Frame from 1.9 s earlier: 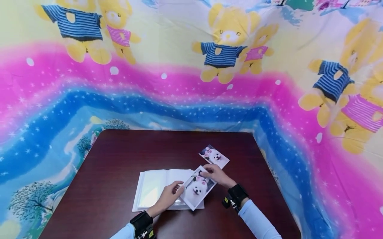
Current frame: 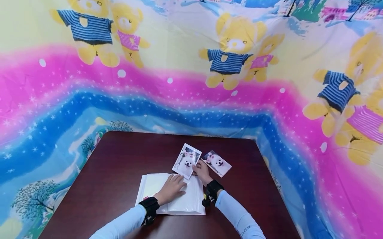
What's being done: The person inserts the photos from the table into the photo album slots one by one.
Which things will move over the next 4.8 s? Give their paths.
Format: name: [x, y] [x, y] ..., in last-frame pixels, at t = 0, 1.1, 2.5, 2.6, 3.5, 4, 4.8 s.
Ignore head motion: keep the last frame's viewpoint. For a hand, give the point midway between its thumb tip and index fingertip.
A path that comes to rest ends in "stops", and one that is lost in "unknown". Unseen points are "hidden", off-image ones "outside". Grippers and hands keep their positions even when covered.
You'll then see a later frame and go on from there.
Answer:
white-bordered puppy photo: [187, 161] [188, 157] [183, 168] [183, 171] [182, 188] hidden hidden
left hand: [185, 190] [185, 190] [187, 205] [186, 206] [186, 202] [163, 175] [174, 191]
right hand: [193, 166] [194, 163] [189, 158] [188, 161] [189, 171] [167, 181] [203, 174]

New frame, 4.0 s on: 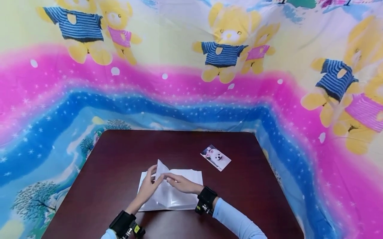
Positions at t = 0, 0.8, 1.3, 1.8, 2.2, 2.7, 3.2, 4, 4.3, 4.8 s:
close-up puppy photo: [216, 157] [216, 157] [215, 158] [214, 159] [214, 162] [214, 162] [198, 165] [185, 176] [191, 162] [187, 152]
left hand: [161, 172] [173, 187] [182, 192] [183, 193] [183, 193] [182, 192] [180, 174] [174, 176] [176, 182] [183, 184]
right hand: [165, 177] [202, 169] [223, 158] [221, 162] [221, 164] [222, 163] [206, 169] [192, 168] [198, 156] [198, 148]

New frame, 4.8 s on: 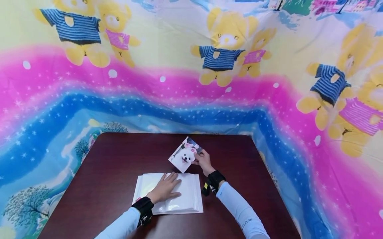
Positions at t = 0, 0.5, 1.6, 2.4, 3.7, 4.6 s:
close-up puppy photo: [185, 155] [182, 159] [182, 162] [180, 162] [180, 188] [180, 190]
right hand: [195, 151] [191, 155] [191, 157] [187, 150] [185, 175] [188, 182]

